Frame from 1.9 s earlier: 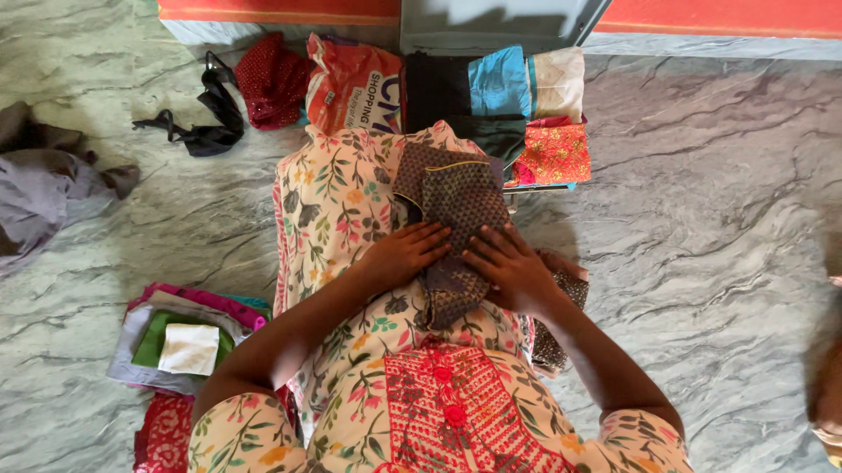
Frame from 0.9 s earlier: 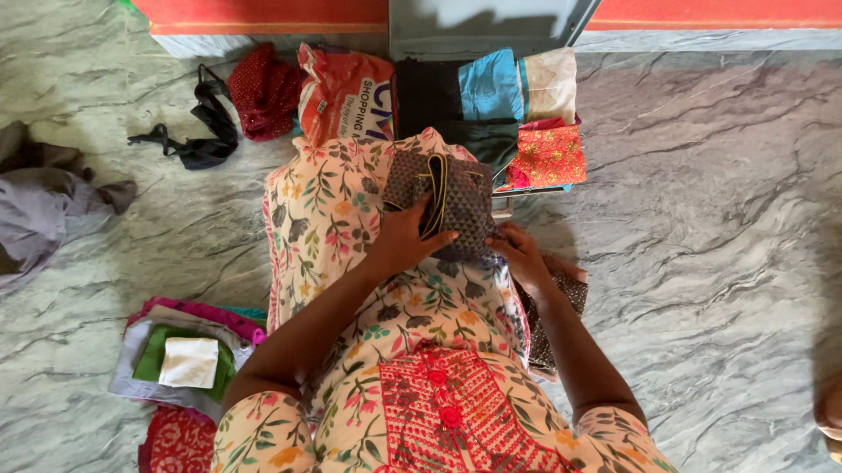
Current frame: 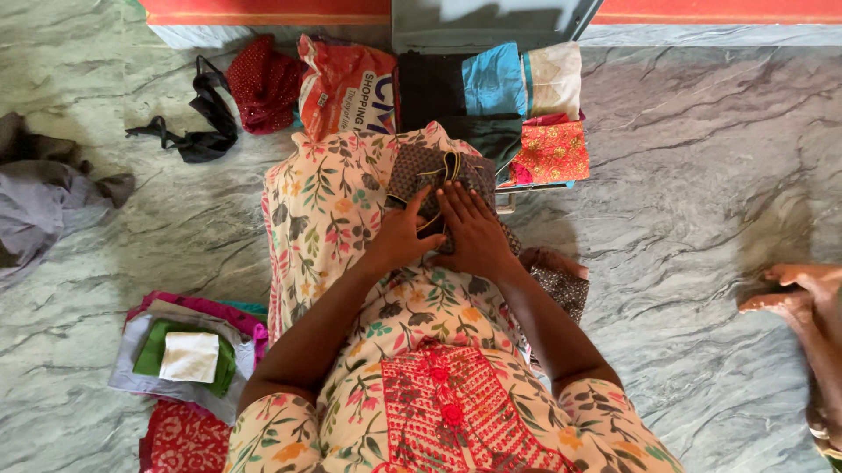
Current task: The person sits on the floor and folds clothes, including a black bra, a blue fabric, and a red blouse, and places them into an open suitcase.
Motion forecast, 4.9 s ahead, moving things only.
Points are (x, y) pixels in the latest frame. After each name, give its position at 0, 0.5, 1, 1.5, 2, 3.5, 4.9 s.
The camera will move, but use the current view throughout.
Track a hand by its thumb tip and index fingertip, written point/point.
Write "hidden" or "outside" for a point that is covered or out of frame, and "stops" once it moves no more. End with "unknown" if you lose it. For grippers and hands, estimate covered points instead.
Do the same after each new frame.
dark gold-patterned blouse: (442, 191) (443, 173) (475, 184) (457, 191) (526, 164) (430, 167) (421, 199)
left hand: (443, 237)/(426, 183) (418, 191)/(403, 156) (468, 194)/(445, 163) (446, 201)/(443, 195) (384, 206)/(378, 193) (430, 115)/(414, 100) (447, 223)/(430, 167)
right hand: (428, 260)/(442, 190) (457, 208)/(455, 186) (526, 185)/(487, 174) (494, 204)/(476, 193) (554, 186)/(551, 168) (456, 182)/(459, 169) (443, 208)/(458, 172)

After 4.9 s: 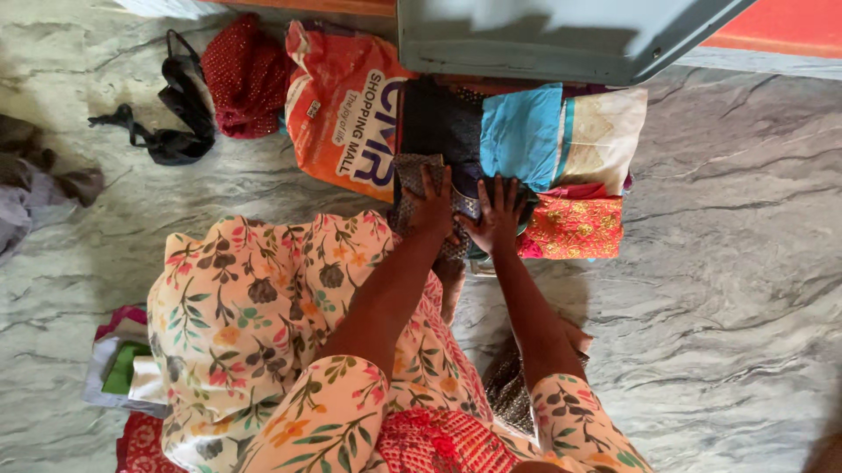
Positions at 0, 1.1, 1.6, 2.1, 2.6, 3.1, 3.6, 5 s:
dark gold-patterned blouse: (432, 197) (427, 192) (422, 190) (436, 171) (399, 167) stops
left hand: (457, 242)/(447, 168) (454, 223)/(447, 171) (463, 246)/(446, 175) (476, 232)/(449, 159) (462, 213)/(439, 143) (269, 329)/(208, 295) (263, 300)/(232, 270) (253, 257)/(243, 249)
right hand: (455, 219)/(481, 180) (493, 237)/(546, 199) (485, 231)/(541, 197) (499, 221)/(558, 181) (502, 246)/(558, 226) (330, 312)/(336, 266) (203, 378)/(165, 342) (212, 318)/(212, 289)

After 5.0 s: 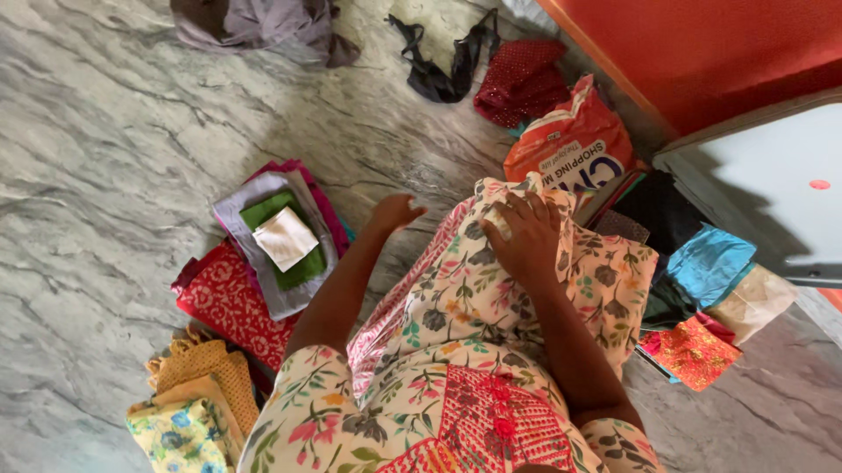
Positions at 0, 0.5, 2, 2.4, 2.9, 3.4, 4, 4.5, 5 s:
black bra: (443, 75) (443, 75) (483, 61) (538, 94) (545, 168) (606, 133) (584, 152) (617, 141) (616, 148)
left hand: (427, 211)/(413, 201) (459, 149)/(449, 128) (479, 102)/(485, 69) (490, 46)/(526, 25) (536, 127)/(546, 111) (573, 94)/(586, 9) (561, 162)/(586, 101) (535, 145)/(543, 117) (489, 148)/(475, 122)
right hand: (486, 221)/(499, 204) (526, 206)/(531, 197) (516, 183)/(521, 175) (614, 182)/(616, 174) (586, 190)/(629, 152) (626, 129)/(679, 68) (616, 123)/(630, 103) (734, 116)/(753, 114) (779, 118)/(789, 121)

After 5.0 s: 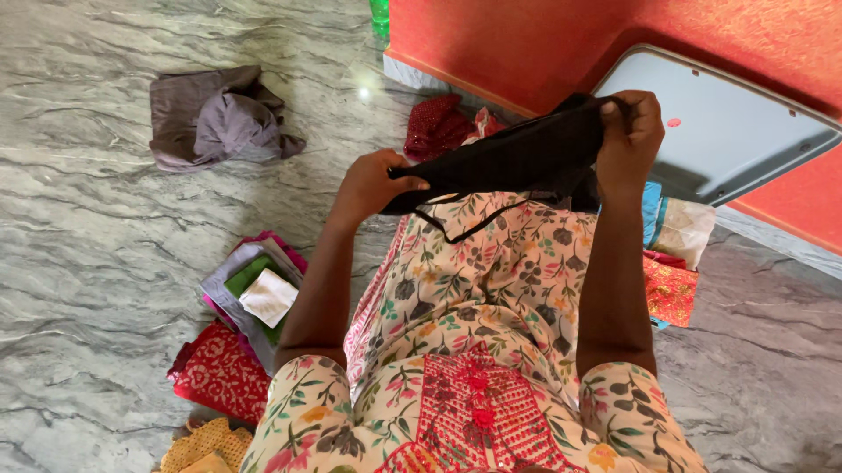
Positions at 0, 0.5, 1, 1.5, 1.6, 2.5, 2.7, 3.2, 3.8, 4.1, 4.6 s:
black bra: (510, 158) (445, 215) (432, 238) (449, 237) stops
left hand: (422, 187)/(407, 172) (346, 199)/(340, 195) (353, 214)/(345, 202) (482, 228)/(475, 207) (469, 223)/(469, 205) (413, 246)/(409, 226) (413, 250)/(409, 228) (405, 250)/(406, 231) (420, 271)/(415, 235) (434, 292)/(432, 248) (448, 284)/(443, 237)
right hand: (608, 107)/(614, 107) (542, 194)/(545, 185) (505, 224)/(514, 214) (467, 257)/(494, 213) (469, 258)/(498, 214) (498, 228)/(503, 216) (505, 224)/(502, 215) (496, 233)/(508, 218) (491, 227)/(499, 225) (485, 263)/(469, 243) (475, 266)/(463, 235)

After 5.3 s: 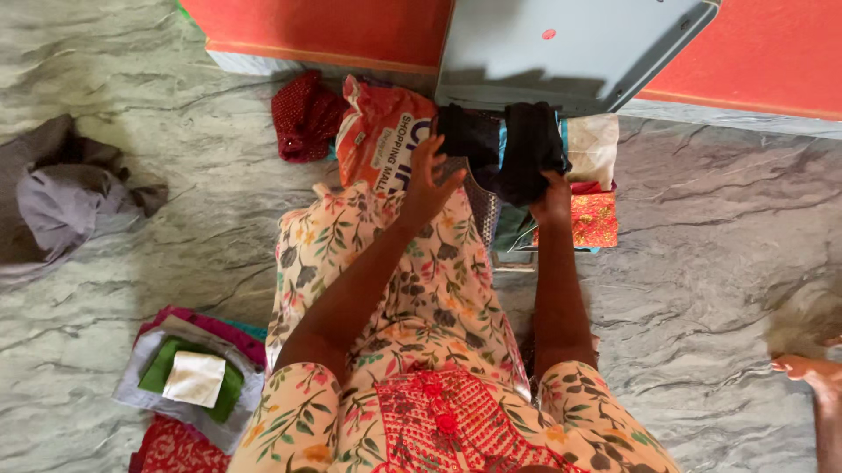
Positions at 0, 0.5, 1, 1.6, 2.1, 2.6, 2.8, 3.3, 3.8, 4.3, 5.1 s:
black bra: (530, 151) (521, 172) stops
red dotted blouse: (307, 117) (307, 117) (307, 117) (307, 117) (307, 117) (307, 117) (303, 123) (284, 172) (273, 232) (222, 249) (272, 280)
left hand: (460, 175)/(438, 138) (460, 193)/(448, 166) (460, 189)/(456, 176) (331, 161)/(332, 152) (334, 218)/(333, 211) (327, 193)/(322, 171) (325, 183)/(319, 164) (331, 237)/(320, 223) (285, 249)/(268, 244) (215, 256)/(202, 248) (324, 258)/(321, 250)
right hand: (540, 169)/(534, 152) (535, 194)/(539, 193) (504, 208)/(514, 198) (389, 221)/(389, 207) (344, 231)/(352, 195) (349, 231)/(363, 195) (350, 228)/(363, 194) (347, 230)/(355, 198) (341, 216)/(345, 191) (347, 209)/(350, 199) (353, 218)/(357, 215)

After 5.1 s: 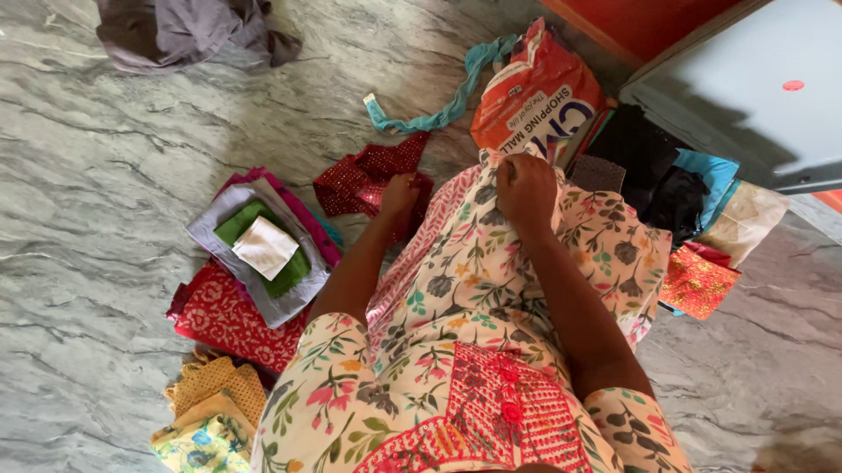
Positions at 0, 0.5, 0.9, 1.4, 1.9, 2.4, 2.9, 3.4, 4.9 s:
light blue fabric garment: (454, 102) (454, 102) (460, 93) (443, 144) (444, 153) (443, 168) (423, 189) (452, 166) (564, 117)
left hand: (419, 184)/(418, 175) (449, 157)/(447, 144) (467, 140)/(452, 120) (447, 183)/(435, 184) (430, 130)/(416, 134) (433, 135)/(418, 142) (410, 142)/(421, 126) (428, 139)/(423, 121) (476, 169)/(487, 132)
right hand: (503, 164)/(506, 163) (503, 165)/(508, 163) (501, 167)/(506, 163) (501, 162)/(505, 159) (498, 150)/(502, 142) (458, 155)/(471, 120) (436, 158)/(431, 138) (471, 137)/(467, 124) (640, 53)/(647, 48)

